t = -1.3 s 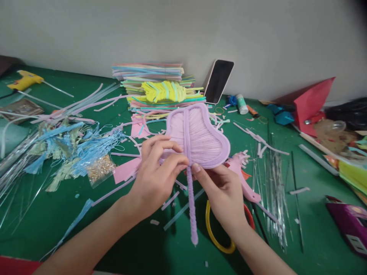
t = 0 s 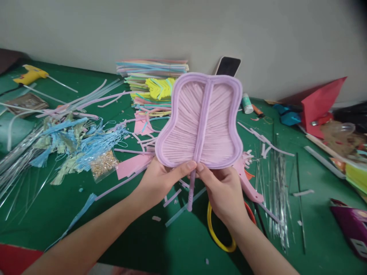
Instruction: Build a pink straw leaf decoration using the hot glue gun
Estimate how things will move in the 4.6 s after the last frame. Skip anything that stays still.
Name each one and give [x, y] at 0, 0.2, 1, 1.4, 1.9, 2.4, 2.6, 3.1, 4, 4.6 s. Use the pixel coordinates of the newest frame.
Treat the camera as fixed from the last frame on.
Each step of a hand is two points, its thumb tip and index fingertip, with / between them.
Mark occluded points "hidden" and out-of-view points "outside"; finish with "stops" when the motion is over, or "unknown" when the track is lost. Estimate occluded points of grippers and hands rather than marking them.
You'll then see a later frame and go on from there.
lilac pipe-cleaner leaf fan: [202, 130] [201, 126] [189, 133] [191, 137] [189, 144] [191, 145] [191, 145] [171, 167] [165, 179] [176, 188]
left hand: [200, 161]/[201, 150] [196, 160]/[199, 145] [193, 162]/[193, 155] [172, 136]/[186, 136] [182, 146]/[183, 134] [185, 149]/[189, 144] [181, 147]/[183, 142] [171, 142]/[168, 138] [171, 149]/[168, 142] [183, 156]/[182, 146]
right hand: [195, 164]/[191, 156] [203, 162]/[195, 164] [201, 164]/[196, 168] [204, 161]/[198, 162] [188, 164]/[186, 164] [190, 165]/[185, 172] [189, 167]/[187, 175] [228, 168]/[225, 160] [206, 170]/[205, 173] [190, 144]/[186, 142]

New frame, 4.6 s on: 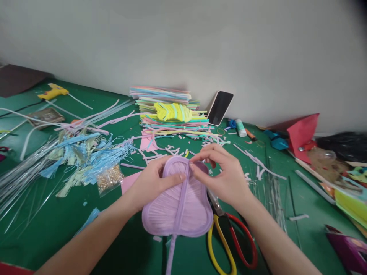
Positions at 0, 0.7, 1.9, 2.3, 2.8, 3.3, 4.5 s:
lilac pipe-cleaner leaf fan: [181, 205] [177, 214] [180, 210] stops
tiny lilac pipe-cleaner piece: [190, 162] [183, 168] [187, 166] [187, 166] [187, 167] [187, 166] [185, 168]
left hand: [189, 175]/[187, 165] [185, 170]/[182, 174] [178, 161]/[175, 176] [173, 159]/[171, 173] [174, 158]/[169, 172] [176, 160]/[173, 174] [183, 170]/[183, 174]
right hand: [194, 164]/[191, 163] [188, 172]/[183, 171] [193, 170]/[186, 169] [193, 170]/[186, 168] [191, 171]/[187, 168] [193, 170]/[186, 168] [190, 171]/[185, 170]

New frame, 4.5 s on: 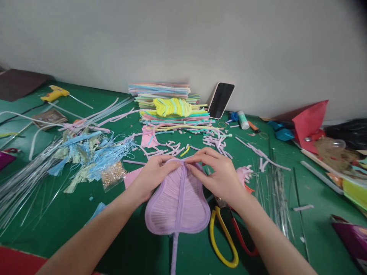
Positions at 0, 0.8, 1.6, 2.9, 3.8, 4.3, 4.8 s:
lilac pipe-cleaner leaf fan: [181, 204] [180, 203] [178, 184] [183, 180] stops
pink hot glue gun: hidden hidden [235, 188] [235, 188] [240, 183] [284, 173] [280, 182]
tiny lilac pipe-cleaner piece: [185, 162] [185, 162] [179, 204] [192, 198] [187, 180] [184, 177] [178, 170]
left hand: [183, 164]/[183, 168] [172, 153]/[168, 166] [177, 157]/[174, 158] [191, 198]/[199, 198] [187, 180]/[185, 177] [186, 179]/[183, 178] [179, 171]/[176, 170]
right hand: [190, 165]/[185, 164] [190, 164]/[185, 164] [184, 206]/[178, 206] [195, 201]/[193, 200] [238, 192]/[245, 186] [272, 185]/[292, 175] unknown

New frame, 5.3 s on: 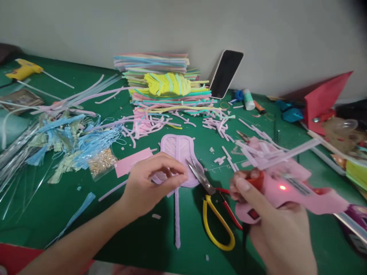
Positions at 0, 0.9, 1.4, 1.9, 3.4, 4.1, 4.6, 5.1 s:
pink hot glue gun: [284, 187] [238, 187] [256, 192] hidden [246, 203] [259, 184] [238, 156] [230, 158]
tiny lilac pipe-cleaner piece: [187, 176] [199, 185] [180, 164] [185, 166] [187, 166] [187, 167] [181, 174] [181, 183]
left hand: [184, 177]/[185, 174] [193, 189]/[208, 187] [181, 168]/[181, 167] [186, 168]/[185, 167] [184, 168]/[187, 167] [184, 170]/[188, 169] [178, 174]/[180, 175] [178, 184]/[179, 187]
right hand: [234, 178]/[239, 181] [200, 184]/[195, 190] [220, 183]/[213, 191] unknown

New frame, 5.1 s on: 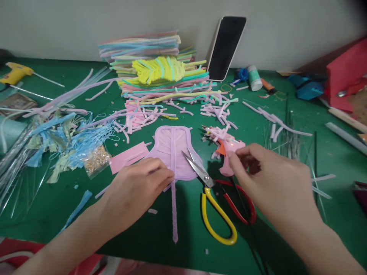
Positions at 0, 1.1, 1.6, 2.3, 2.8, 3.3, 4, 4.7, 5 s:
pink hot glue gun: [231, 147] [238, 144] stops
right hand: [226, 158]/[230, 163] [187, 162]/[194, 150] [188, 163]/[195, 149] [194, 165]/[192, 163] [176, 180]/[173, 180] [175, 180]/[170, 180] [177, 182]/[173, 178] [176, 179]/[171, 181] [177, 179]/[170, 181]

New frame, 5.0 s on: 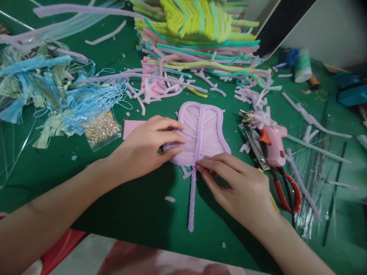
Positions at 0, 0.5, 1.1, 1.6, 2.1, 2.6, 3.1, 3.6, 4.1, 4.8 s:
lilac pipe-cleaner leaf fan: [198, 142] [198, 142] [198, 143] [209, 150] stops
tiny lilac pipe-cleaner piece: [197, 164] [196, 164] [202, 169] [207, 174] [222, 182] [254, 195] [242, 178] [248, 178] hidden hidden
left hand: [181, 147]/[185, 144] [182, 147]/[185, 143] [186, 141]/[180, 112] [196, 142]/[201, 138] [199, 168]/[205, 168] [247, 195]/[267, 199] [225, 186]/[253, 194] [235, 177]/[258, 182] [239, 171]/[257, 172] [205, 137]/[203, 148]
right hand: [206, 167]/[197, 168] [204, 166]/[198, 167] [224, 167]/[234, 149] [214, 178]/[211, 175] [224, 184]/[227, 187] [252, 198]/[243, 192] [234, 191]/[235, 190] [248, 185]/[255, 189] [275, 210]/[289, 235] [279, 197]/[272, 205]

